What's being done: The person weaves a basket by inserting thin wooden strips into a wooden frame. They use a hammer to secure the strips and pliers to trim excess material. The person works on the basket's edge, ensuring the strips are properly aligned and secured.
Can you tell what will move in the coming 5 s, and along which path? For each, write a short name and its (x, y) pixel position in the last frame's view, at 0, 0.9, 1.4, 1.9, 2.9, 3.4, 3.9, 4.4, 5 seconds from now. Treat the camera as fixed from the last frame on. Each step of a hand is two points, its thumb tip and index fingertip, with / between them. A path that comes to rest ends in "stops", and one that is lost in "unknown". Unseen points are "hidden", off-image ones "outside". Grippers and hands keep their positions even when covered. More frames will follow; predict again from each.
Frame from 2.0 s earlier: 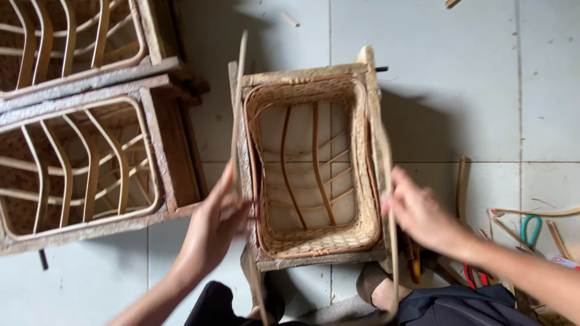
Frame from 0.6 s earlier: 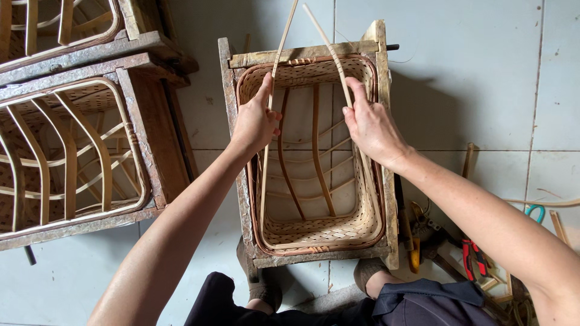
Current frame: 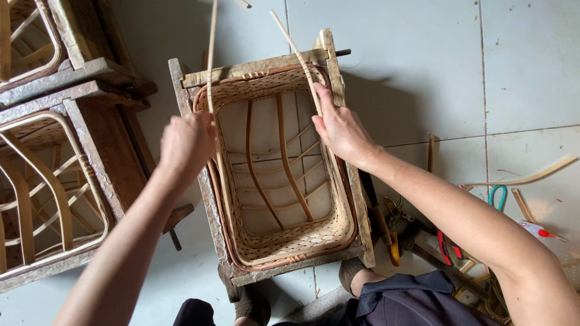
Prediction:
long pale bamboo strip: (333, 161) (329, 178) (329, 172) (329, 159) (330, 158) (337, 160) (331, 154) (334, 155) (333, 163)
left hand: (204, 120)/(202, 114) (222, 64)/(220, 63) (262, 93)/(264, 87) (265, 87)/(269, 83) (259, 205)/(265, 185) (263, 281)/(254, 254) (263, 280)/(253, 254) (264, 279)/(254, 252) (206, 105)/(192, 83)
right hand: (316, 118)/(317, 85) (291, 134)/(287, 92) (321, 117)/(315, 84) (306, 91)/(329, 40) (303, 86)/(331, 44) (264, 64)/(253, 22) (214, 46)/(220, 51) (241, 90)/(238, 85) (231, 96)/(225, 89)

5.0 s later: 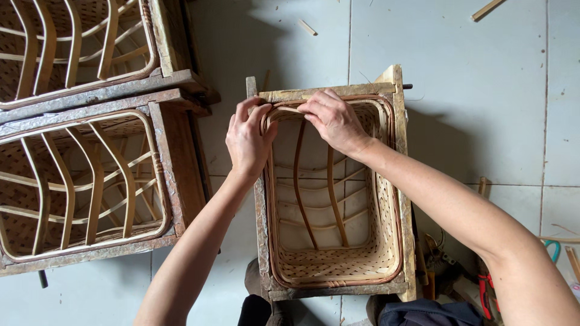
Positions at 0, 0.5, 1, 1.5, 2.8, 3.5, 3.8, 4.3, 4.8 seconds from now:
long pale bamboo strip: (395, 195) (390, 181) (389, 185) stops
left hand: (275, 122)/(267, 101) (269, 123)/(270, 105) (268, 124)/(269, 106) (267, 126)/(265, 110) (267, 127)/(268, 99) (270, 119)/(277, 88) (268, 122)/(286, 95) (266, 120)/(287, 104) (266, 117)/(288, 102)
right hand: (301, 117)/(297, 110) (290, 275)/(289, 264) (279, 281)/(287, 272) (352, 297)/(337, 250) (372, 110)/(404, 75) (374, 110)/(403, 76) (373, 111)/(404, 75) (369, 114)/(403, 72) (369, 115)/(405, 70)

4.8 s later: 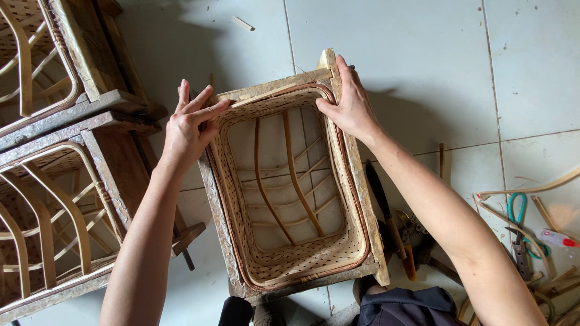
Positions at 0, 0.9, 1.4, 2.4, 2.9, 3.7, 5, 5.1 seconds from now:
left hand: (212, 119)/(230, 101) (214, 119)/(231, 99) (216, 121)/(210, 80) (214, 121)/(218, 89) (213, 122)/(217, 91) (262, 103)/(258, 91) (251, 97)/(248, 95) (252, 96)/(249, 94)
right hand: (316, 100)/(341, 49) (267, 96)/(270, 91) (269, 91)/(273, 91) (272, 92)/(275, 90) (273, 92)/(277, 91) (270, 92)/(273, 92) (398, 257)/(420, 217) (399, 255)/(420, 217)

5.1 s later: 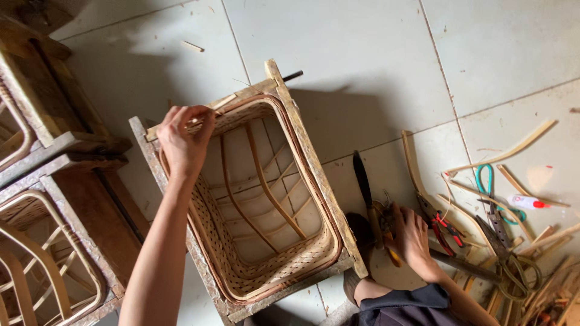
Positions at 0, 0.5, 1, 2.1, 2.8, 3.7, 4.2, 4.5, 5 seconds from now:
pruning shears with orange and black handles: (390, 231) (407, 221) (350, 171) (249, 141) (246, 136) (361, 98) (374, 132) stops
left hand: (208, 112)/(206, 110) (210, 112)/(206, 110) (215, 108)/(212, 106) (218, 104)/(217, 102) (215, 108)/(215, 102) (219, 114)/(223, 105) (217, 119)/(211, 100) (219, 119)/(214, 108) (222, 126)/(227, 115)
right hand: (384, 241)/(395, 200) (395, 230)/(418, 203) (352, 204)/(324, 172) (243, 159)/(264, 119) (226, 141)/(249, 137) (340, 105)/(357, 90) (280, 118)/(276, 100) (233, 108)/(236, 109) (244, 111)/(239, 108)

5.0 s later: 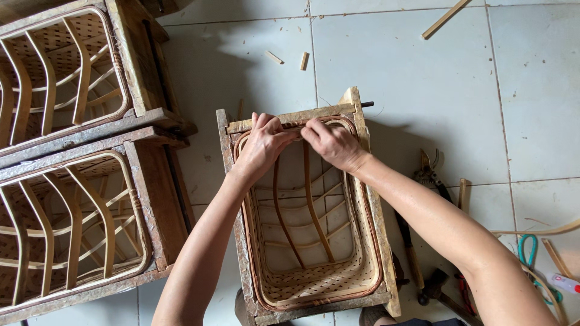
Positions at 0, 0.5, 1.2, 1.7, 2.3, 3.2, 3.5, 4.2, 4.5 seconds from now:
long pale bamboo strip: (367, 197) (367, 195) (367, 195) (367, 194) (366, 194) (336, 206) (339, 207) (362, 199) (368, 190)
hammer with dark wooden handle: (456, 308) (456, 308) (456, 308) (456, 308) (456, 308) (456, 308) (456, 308) (465, 322) (492, 268)
left hand: (289, 141)/(297, 133) (291, 147)/(297, 139) (297, 147)/(295, 140) (298, 147)/(294, 140) (296, 147)/(295, 139) (275, 149)/(270, 146) (273, 150)/(269, 147) (291, 144)/(290, 137) (302, 134)/(300, 129)
right hand: (312, 132)/(307, 129) (318, 131)/(313, 128) (317, 131)/(313, 128) (317, 131)/(313, 128) (314, 130)/(310, 128) (439, 248)/(441, 243) (418, 248)/(412, 238) (443, 314)/(451, 294) (457, 271)/(456, 261)

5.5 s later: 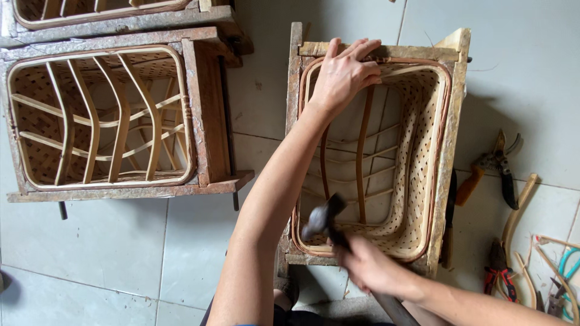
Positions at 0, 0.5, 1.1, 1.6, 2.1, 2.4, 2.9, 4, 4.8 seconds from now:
long pale bamboo strip: (436, 163) (433, 163) (429, 166) (430, 166) (428, 169) (430, 169) (428, 175) (426, 175) (430, 169)
hammer with dark wooden handle: (362, 267) (515, 255) (518, 275) (416, 269) (449, 256) (526, 243) (468, 238) (512, 258) (512, 258)
left hand: (378, 81)/(375, 75) (373, 85)/(370, 78) (371, 85)/(368, 77) (372, 80)/(369, 73) (375, 80)/(372, 69) (374, 80)/(377, 59) (370, 82)/(372, 64) (368, 86)/(369, 79) (377, 77)/(371, 72)
right hand: (336, 246)/(341, 247) (440, 248)/(407, 218) (445, 262)/(407, 230) (376, 246)/(366, 215) (403, 246)/(392, 207) (487, 224)/(504, 196) (447, 233)/(458, 211) (432, 83)/(432, 73) (298, 232)/(310, 224)

